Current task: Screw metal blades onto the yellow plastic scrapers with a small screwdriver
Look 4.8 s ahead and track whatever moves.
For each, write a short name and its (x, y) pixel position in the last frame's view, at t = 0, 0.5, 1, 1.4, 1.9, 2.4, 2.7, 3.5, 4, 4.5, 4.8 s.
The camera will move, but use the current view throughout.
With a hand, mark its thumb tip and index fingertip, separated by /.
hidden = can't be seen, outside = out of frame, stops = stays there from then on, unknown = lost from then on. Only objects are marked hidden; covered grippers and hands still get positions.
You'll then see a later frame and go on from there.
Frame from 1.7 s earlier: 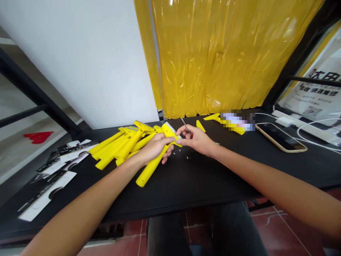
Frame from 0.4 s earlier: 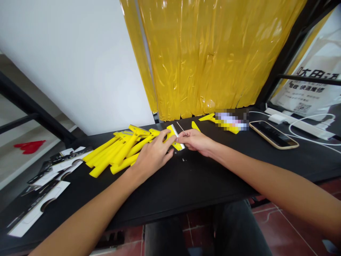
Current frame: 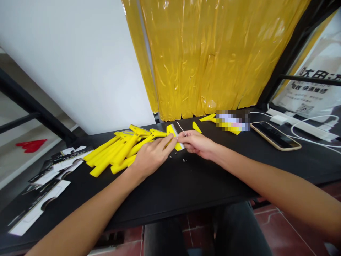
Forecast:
yellow plastic scraper with metal blade: (173, 137) (156, 138) (150, 149) (152, 149) (160, 158) (161, 159) (161, 159) (155, 153) stops
small red-handled screwdriver: (184, 132) (194, 118) (176, 140) (179, 132) (179, 135) (178, 135) (179, 132) (182, 129) stops
left hand: (167, 149)/(178, 143) (164, 138)/(163, 134) (161, 133)/(154, 132) (163, 134)/(156, 133) (175, 142)/(169, 142) (175, 143)/(170, 142) (176, 143)/(170, 141) (165, 134)/(160, 135) (165, 134)/(160, 135) (166, 135)/(160, 135) (163, 133)/(158, 133)
right hand: (174, 139)/(181, 141) (187, 120)/(183, 122) (177, 146)/(174, 146) (175, 140)/(176, 139) (173, 139)/(174, 141) (173, 139)/(176, 141) (172, 139)/(177, 137) (181, 129)/(182, 130) (181, 130)/(182, 132) (180, 131)/(179, 130) (181, 129)/(183, 126)

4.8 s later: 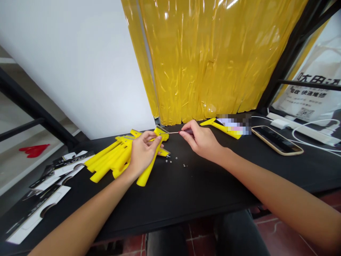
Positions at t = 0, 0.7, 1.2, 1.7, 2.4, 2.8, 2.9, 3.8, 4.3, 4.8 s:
small red-handled screwdriver: (182, 132) (179, 134) (179, 136) (178, 135) (178, 134) (179, 135) (179, 136) (178, 138) (179, 137) (179, 135)
right hand: (181, 134)/(183, 131) (179, 135)/(183, 135) (179, 138)/(182, 140) (183, 137)/(179, 135) (180, 137)/(182, 135) (180, 136)/(182, 137) (180, 136)/(182, 139) (178, 141)/(177, 139) (180, 139)/(180, 136) (180, 137)/(184, 139)

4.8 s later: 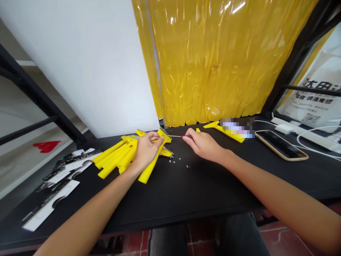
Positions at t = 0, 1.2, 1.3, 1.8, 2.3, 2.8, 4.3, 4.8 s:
yellow plastic scraper with metal blade: (156, 156) (157, 152) (157, 152) (157, 148) (158, 142) stops
left hand: (166, 138)/(162, 139) (166, 134)/(163, 135) (167, 134)/(163, 136) (164, 136)/(162, 134) (164, 137)/(164, 129) (164, 138)/(165, 128) (164, 138)/(166, 131) (163, 137)/(163, 134)
right hand: (184, 138)/(187, 140) (188, 136)/(184, 130) (189, 138)/(184, 131) (188, 138)/(187, 136) (187, 137)/(187, 140) (184, 139)/(184, 148) (183, 140)/(185, 141) (184, 139)/(186, 141)

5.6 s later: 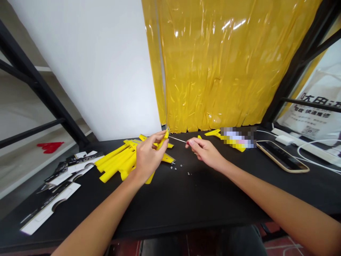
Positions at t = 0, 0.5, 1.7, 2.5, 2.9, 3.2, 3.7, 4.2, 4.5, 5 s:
yellow plastic scraper with metal blade: (159, 148) (160, 153) (154, 150) (163, 148) (158, 161) (165, 165) (166, 169) (169, 174) stops
small red-handled screwdriver: (186, 142) (189, 142) (184, 159) (190, 146) (194, 143) (195, 143) (191, 148) (190, 160) (190, 160) (186, 146)
left hand: (167, 141)/(166, 140) (168, 143)/(165, 142) (162, 139)/(159, 139) (167, 142)/(164, 150) (172, 147)/(171, 147) (172, 140)/(181, 150) (185, 155)/(184, 164) (190, 161)/(187, 175) (190, 162)/(186, 177) (189, 166)/(183, 178)
right hand: (189, 142)/(188, 149) (190, 143)/(191, 148) (182, 166)/(181, 163) (184, 151)/(183, 150) (184, 149)/(183, 150) (185, 148)/(183, 148) (184, 151)/(182, 148) (185, 156)/(179, 157) (184, 157)/(179, 160) (181, 159)/(184, 153)

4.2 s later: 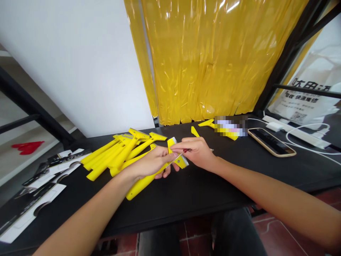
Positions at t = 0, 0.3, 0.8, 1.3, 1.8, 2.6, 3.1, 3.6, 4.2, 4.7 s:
yellow plastic scraper with metal blade: (160, 169) (161, 169) (162, 167) (168, 153) (149, 141) (144, 155) (154, 164) (155, 165) (151, 158) (148, 155)
small red-handled screwdriver: (182, 152) (183, 152) (178, 139) (185, 134) (180, 142) (177, 156) (179, 141) (178, 144) (181, 124) (180, 137)
left hand: (182, 153)/(179, 168) (182, 154)/(179, 170) (181, 158)/(176, 171) (167, 158)/(177, 140) (161, 140)/(158, 140) (162, 140)/(162, 145) (172, 146)/(174, 150) (174, 148)/(175, 153) (164, 139)/(164, 144) (162, 137)/(162, 142)
right hand: (176, 149)/(171, 151) (175, 150)/(170, 153) (173, 152)/(176, 145) (177, 143)/(187, 143) (179, 147)/(178, 153) (177, 156)/(174, 157) (175, 145)/(173, 143) (175, 146)/(175, 145) (183, 133)/(177, 131) (180, 139)/(179, 140)

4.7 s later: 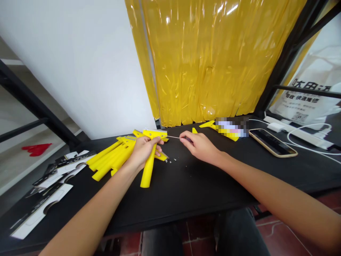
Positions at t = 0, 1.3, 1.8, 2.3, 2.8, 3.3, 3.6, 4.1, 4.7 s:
left hand: (164, 138)/(164, 143) (164, 139)/(161, 147) (165, 139)/(159, 150) (163, 138)/(159, 147) (160, 136)/(161, 142) (163, 138)/(162, 144) (163, 138)/(162, 145) (162, 137)/(161, 144) (163, 139)/(157, 147)
right hand: (182, 140)/(180, 141) (183, 138)/(185, 142) (182, 139)/(183, 145) (182, 138)/(184, 144) (183, 136)/(184, 139) (184, 136)/(185, 136) (183, 137)/(184, 135) (182, 139)/(184, 140) (184, 135)/(187, 139)

